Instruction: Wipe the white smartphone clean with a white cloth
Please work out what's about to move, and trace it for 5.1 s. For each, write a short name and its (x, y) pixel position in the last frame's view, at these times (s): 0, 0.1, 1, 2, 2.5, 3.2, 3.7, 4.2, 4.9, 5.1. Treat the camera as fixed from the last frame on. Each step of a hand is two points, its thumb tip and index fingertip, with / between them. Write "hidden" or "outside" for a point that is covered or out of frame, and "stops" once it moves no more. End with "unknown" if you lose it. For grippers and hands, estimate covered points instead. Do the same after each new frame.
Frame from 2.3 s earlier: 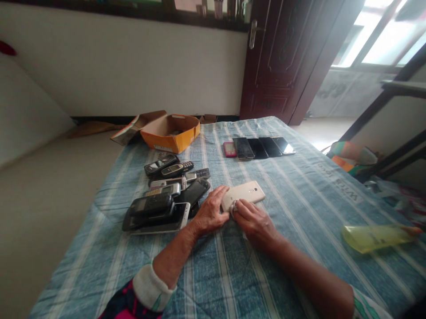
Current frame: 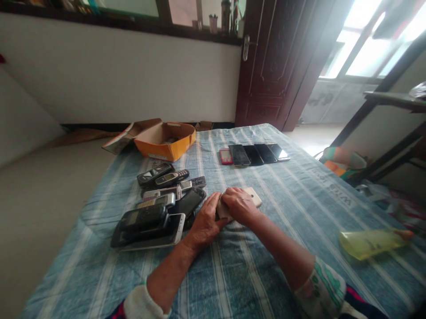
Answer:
small white cloth: hidden hidden hidden hidden (255, 193) (256, 192) (266, 206) (263, 202) hidden hidden
left hand: (228, 218)/(223, 194) (228, 218)/(221, 193) (227, 217)/(223, 192) (226, 218)/(220, 190) (226, 219)/(223, 194) (226, 219)/(225, 196) (228, 218)/(228, 199) stops
right hand: (224, 203)/(223, 204) (223, 200)/(222, 202) (248, 185)/(246, 188) (236, 189)/(235, 192) (258, 185)/(255, 187) (258, 191)/(259, 191) (270, 203)/(269, 209) (265, 199)/(264, 203) (244, 213)/(242, 214) (238, 216)/(235, 218)

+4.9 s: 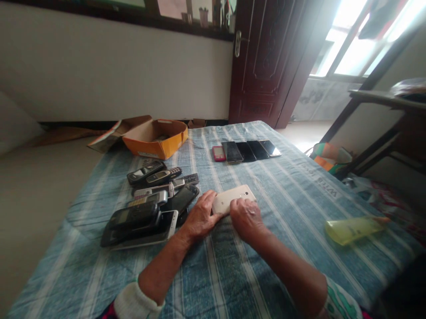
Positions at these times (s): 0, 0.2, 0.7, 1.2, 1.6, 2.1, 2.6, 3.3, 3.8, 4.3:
right hand: (237, 208)/(235, 210) (231, 212)/(228, 214) (264, 206)/(260, 208) (238, 218)/(236, 222) (247, 214)/(245, 218) (262, 207)/(259, 212) (238, 219)/(236, 222) (235, 215)/(234, 218) (234, 219)/(232, 220) (232, 220)/(231, 220)

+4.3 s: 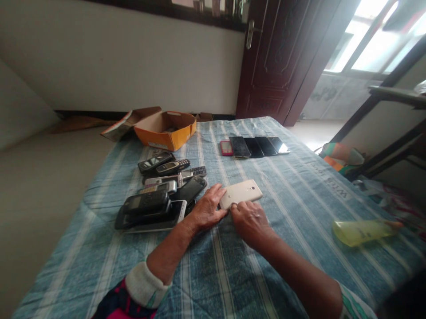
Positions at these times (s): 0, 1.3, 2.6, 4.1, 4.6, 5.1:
right hand: (239, 212)/(237, 213) (242, 213)/(238, 215) (250, 207)/(245, 210) (242, 194)/(241, 196) (245, 195)/(244, 197) (241, 192)/(240, 194)

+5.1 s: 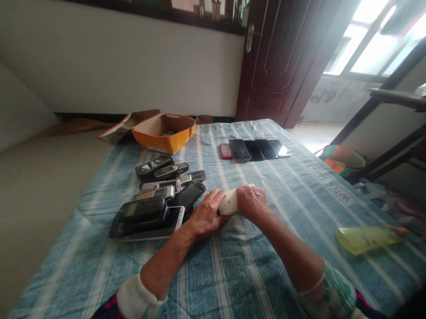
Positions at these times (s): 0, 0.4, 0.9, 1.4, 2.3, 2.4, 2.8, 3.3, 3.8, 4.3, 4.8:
small white cloth: hidden hidden (227, 203) (234, 206) (233, 209) (236, 208) (236, 211) (239, 205) (237, 201) (225, 191) hidden
right hand: (241, 196)/(240, 199) (258, 189)/(257, 194) (231, 211)/(230, 208) (236, 215)/(235, 215) (235, 216)/(234, 216) (236, 215)/(234, 215) (235, 216)/(235, 219) (241, 212)/(235, 211) (241, 209)/(235, 203) (228, 197)/(226, 194) (248, 185)/(246, 185)

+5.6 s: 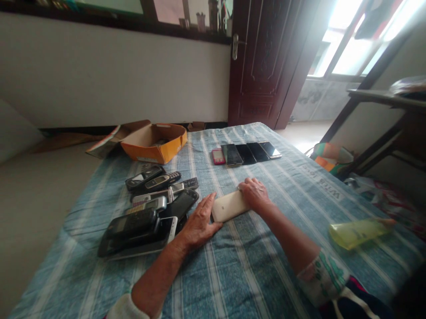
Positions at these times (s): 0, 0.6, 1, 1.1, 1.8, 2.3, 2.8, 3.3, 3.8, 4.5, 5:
small white cloth: hidden (255, 189) (243, 200) (241, 202) (237, 203) (241, 211) (242, 215) (243, 212) (241, 202) (242, 201) (243, 196)
left hand: (218, 223)/(217, 194) (225, 220)/(225, 199) (243, 209)/(243, 191) (241, 210)/(245, 195) (237, 210)/(231, 186) (235, 201)/(237, 202) (238, 202)/(235, 207) (241, 200)/(232, 204) (244, 213)/(238, 196) (240, 211)/(240, 198) (224, 204)/(226, 198)
right hand: (244, 188)/(241, 191) (258, 188)/(254, 180) (246, 199)/(241, 195) (245, 203)/(240, 200) (243, 207)/(239, 204) (241, 210)/(237, 205) (241, 216)/(238, 211) (242, 210)/(241, 206) (243, 199)/(242, 196) (247, 202)/(243, 199) (249, 200)/(238, 198)

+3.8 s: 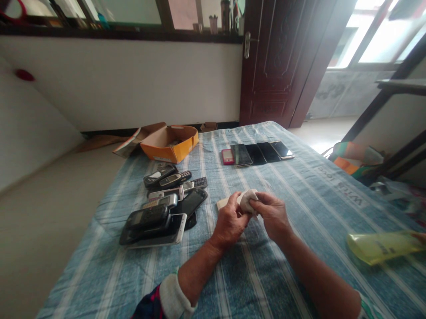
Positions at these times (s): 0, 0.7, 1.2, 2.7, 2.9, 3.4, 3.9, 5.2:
small white cloth: (248, 202) (249, 202) (250, 196) hidden hidden hidden hidden (250, 210)
left hand: (251, 213)/(246, 196) (247, 212)/(247, 199) (231, 203)/(233, 198) (222, 203)/(229, 198) (221, 198)/(224, 190) (221, 195)/(225, 197) (212, 192)/(220, 193) (238, 223)/(236, 200)
right hand: (250, 200)/(249, 197) (253, 203)/(250, 200) (257, 201)/(245, 198) (226, 228)/(217, 225) (220, 222)/(216, 212) (217, 219)/(216, 207) (215, 216)/(212, 202) (253, 218)/(251, 226)

